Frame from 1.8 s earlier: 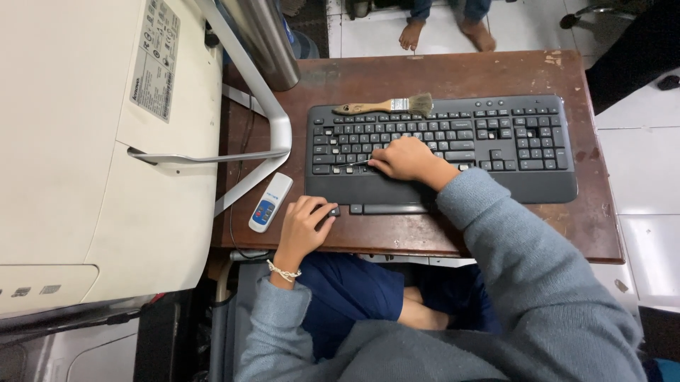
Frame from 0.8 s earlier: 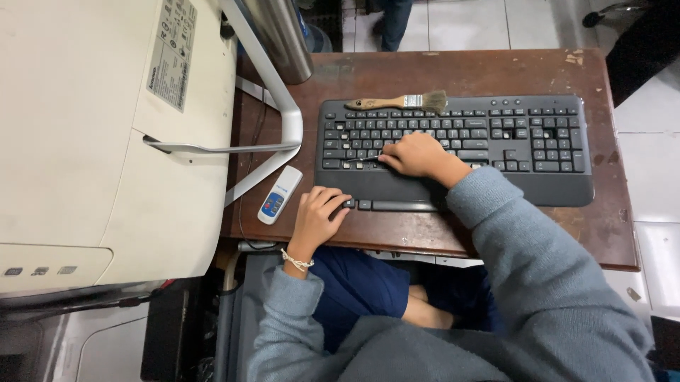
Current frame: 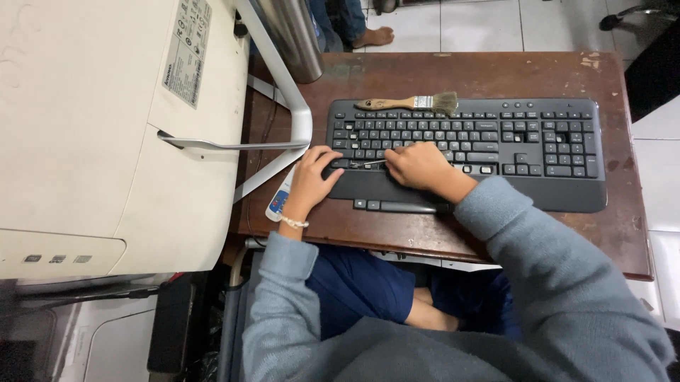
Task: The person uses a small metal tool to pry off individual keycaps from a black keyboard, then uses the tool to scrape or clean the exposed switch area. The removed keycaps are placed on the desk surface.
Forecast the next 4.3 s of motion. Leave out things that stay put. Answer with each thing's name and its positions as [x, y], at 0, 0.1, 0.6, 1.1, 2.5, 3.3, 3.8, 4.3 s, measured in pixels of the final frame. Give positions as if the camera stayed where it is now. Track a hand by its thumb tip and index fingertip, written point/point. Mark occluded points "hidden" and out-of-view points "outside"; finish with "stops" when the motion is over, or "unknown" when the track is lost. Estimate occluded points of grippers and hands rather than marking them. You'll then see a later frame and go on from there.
small metal prying tool: [376, 161] [373, 161] [369, 161] [362, 160] [565, 200] [549, 219] [562, 208] [558, 204]
black Ctrl keycap: [340, 162] [340, 162] [339, 163] [335, 164] [338, 201] [341, 205] stops
left hand: [342, 171]/[341, 156] [343, 168]/[342, 156] [344, 167]/[344, 158] [345, 168]/[339, 157] [339, 209]/[338, 194] [391, 208]/[391, 196] [341, 182]/[341, 166] [339, 181]/[331, 161]
right hand: [390, 167]/[394, 160] [388, 165]/[391, 160] [381, 161]/[386, 158] [377, 160]/[379, 156] [573, 215]/[562, 224] [559, 239]/[557, 236] [570, 228]/[568, 225] [568, 227]/[567, 223]

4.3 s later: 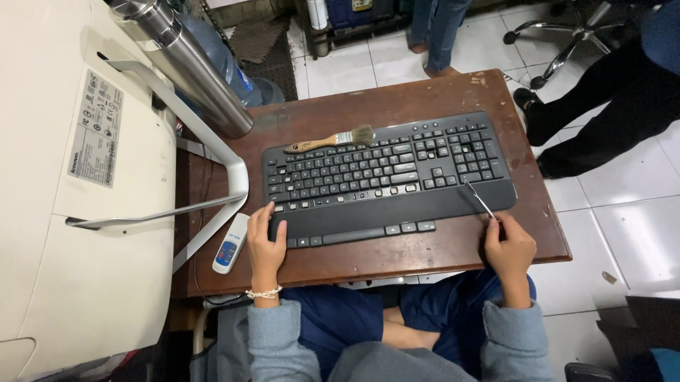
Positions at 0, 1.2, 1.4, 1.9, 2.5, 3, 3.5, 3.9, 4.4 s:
small metal prying tool: [481, 202] [424, 192] [424, 190] [418, 190] [418, 191] [417, 190] [418, 187] [419, 182] [445, 158]
long black Shift keycap: [404, 177] [404, 177] [404, 177] [404, 177] [404, 177] [404, 177] [395, 173] [394, 170] [390, 174]
left hand: [282, 220]/[272, 203] [395, 188]/[389, 174] [398, 184]/[390, 175] [396, 183]/[389, 177] [393, 182]/[388, 179] [394, 182]/[389, 177] [391, 179]/[389, 179] [389, 177]/[386, 177] [386, 177]/[382, 177]
right hand: [494, 220]/[492, 217] [439, 200]/[443, 197] [436, 199]/[443, 201] [428, 197]/[437, 203] [431, 197]/[440, 201] [431, 198]/[436, 203] [426, 190]/[438, 196] [433, 187]/[438, 195] [452, 161]/[455, 177]

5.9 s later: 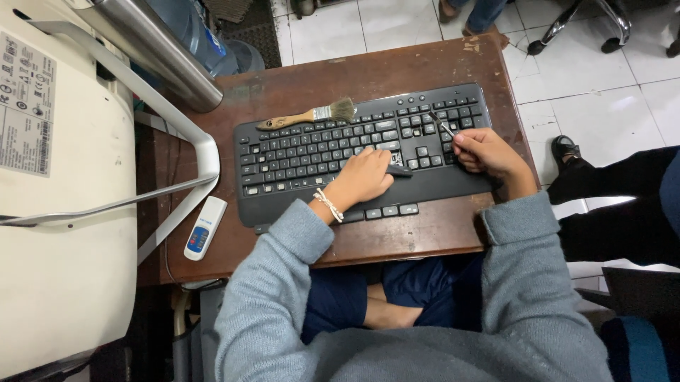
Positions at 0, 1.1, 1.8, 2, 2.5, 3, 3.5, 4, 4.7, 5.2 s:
small metal prying tool: [445, 128] [446, 126] [450, 120] [429, 161] [385, 182] [423, 105] [418, 103] [435, 101] [431, 105] [417, 129]
long black Shift keycap: [397, 170] [395, 143] [391, 129] [400, 135] [393, 140] [373, 139] [379, 139] stops
thin metal stabilizer wire: hidden hidden hidden hidden hidden [396, 130] [393, 128] [401, 132] [396, 131] [386, 140]
left hand: [386, 176]/[383, 167] [407, 148]/[390, 161] [376, 127]/[379, 144] [384, 135]/[389, 153] [380, 135]/[390, 154] [358, 125]/[368, 155] [362, 130]/[370, 159] [361, 127]/[364, 158] [358, 121]/[363, 156] [365, 134]/[367, 167]
right hand: [456, 135]/[457, 152] [458, 135]/[457, 150] [446, 144]/[449, 149] [417, 167]/[418, 160] [405, 173]/[399, 176] [410, 123]/[411, 122] [403, 119]/[404, 116] [415, 120]/[418, 117] [412, 124]/[417, 125] [398, 138]/[404, 138]

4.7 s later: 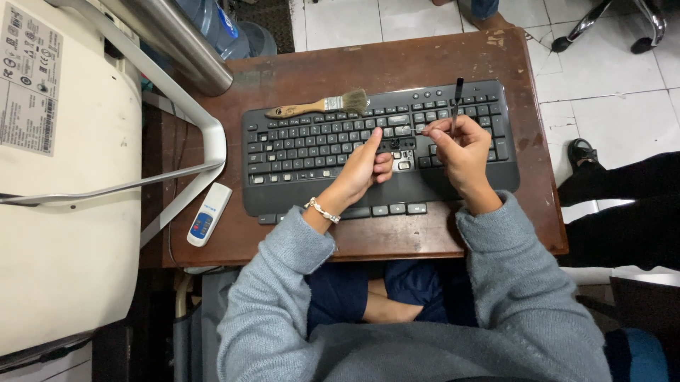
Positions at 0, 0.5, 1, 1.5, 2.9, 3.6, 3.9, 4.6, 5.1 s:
small metal prying tool: [455, 108] [438, 133] [431, 146] [419, 142] [420, 133] [429, 127] [426, 133] [435, 157] [428, 154]
long black Shift keycap: [396, 144] [400, 145] [400, 146] [397, 152] [397, 155] [398, 158] [394, 163] [392, 184] [385, 185]
thin metal stabilizer wire: [415, 134] [404, 143] [404, 146] [398, 151] [398, 152] [400, 153] [397, 162] [398, 181] [394, 183]
left hand: [377, 121]/[378, 158] [382, 135]/[382, 169] [383, 140]/[382, 172] [382, 143]/[377, 175] [388, 148]/[386, 155] [390, 144]/[388, 158] [397, 167]/[391, 141] [395, 193]/[391, 174] [388, 195]/[386, 176]
right hand: [433, 128]/[437, 129] [418, 142]/[424, 142] [416, 140]/[422, 146] [411, 146]/[413, 148] [409, 152]/[413, 147] [412, 151]/[416, 147] [408, 156]/[413, 152] [411, 176]/[416, 172] [404, 178]/[411, 177]

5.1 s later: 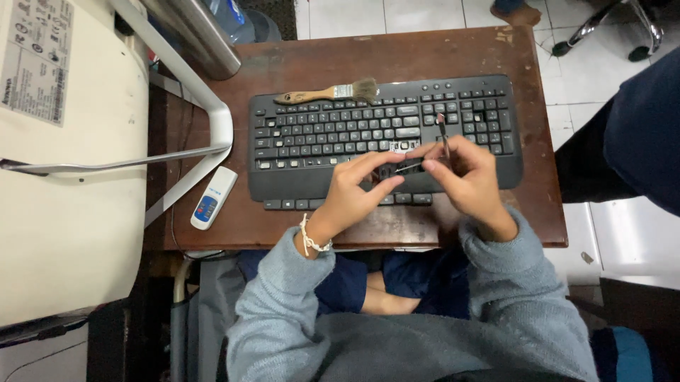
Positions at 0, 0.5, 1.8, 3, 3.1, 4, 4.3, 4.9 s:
small metal prying tool: [444, 138] [568, 68] [531, 57] [567, 50] [568, 51] [542, 76] [538, 77] [519, 99]
long black Shift keycap: [401, 168] [450, 117] [453, 98] [448, 98] [447, 98] [451, 92] stops
thin metal stabilizer wire: [409, 167] [487, 104] [465, 91] [479, 87] [481, 88] [468, 93] [464, 94] [458, 88]
left hand: [403, 177]/[403, 157] [451, 136]/[453, 107] [456, 114]/[453, 87] [445, 106]/[452, 57] [443, 106]/[454, 55] [450, 109]/[441, 84] [449, 110]/[441, 84] [452, 108]/[446, 81]
right hand: [419, 161]/[426, 160] [521, 96]/[537, 93] [498, 84]/[510, 82] [508, 72]/[523, 71] [508, 71]/[523, 69] [491, 82]/[513, 86] [490, 82]/[513, 84] [486, 77]/[505, 86]

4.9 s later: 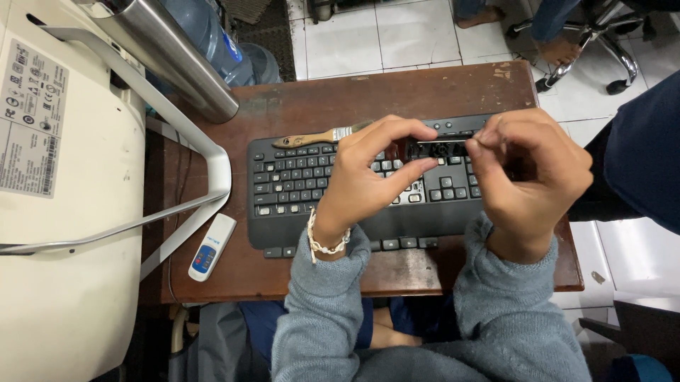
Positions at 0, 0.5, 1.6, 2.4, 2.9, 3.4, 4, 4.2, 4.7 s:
small metal prying tool: [504, 152] [488, 172] [476, 172] [500, 160] [515, 153] [501, 153] [520, 151] [513, 146] [509, 133]
long black Shift keycap: [439, 147] [437, 145] [429, 128] [434, 127] [435, 126] [425, 123] [432, 125] [427, 131] [420, 133]
thin metal stabilizer wire: [443, 141] [440, 145] [432, 131] [434, 131] [436, 130] [428, 128] [435, 130] [432, 134] hidden
left hand: [439, 161]/[431, 137] [436, 158]/[428, 137] [413, 131]/[404, 137] [416, 126]/[414, 132] [419, 125]/[415, 132] [410, 126]/[416, 129] [416, 127]/[409, 141] [412, 129]/[387, 154] [400, 129]/[402, 155]
right hand: [470, 130]/[489, 141] [466, 129]/[480, 142] [457, 126]/[473, 134] [451, 123]/[444, 118] [452, 124]/[446, 117] [450, 121]/[460, 116] [453, 124]/[463, 124] [450, 127]/[459, 119] [447, 126]/[456, 124]

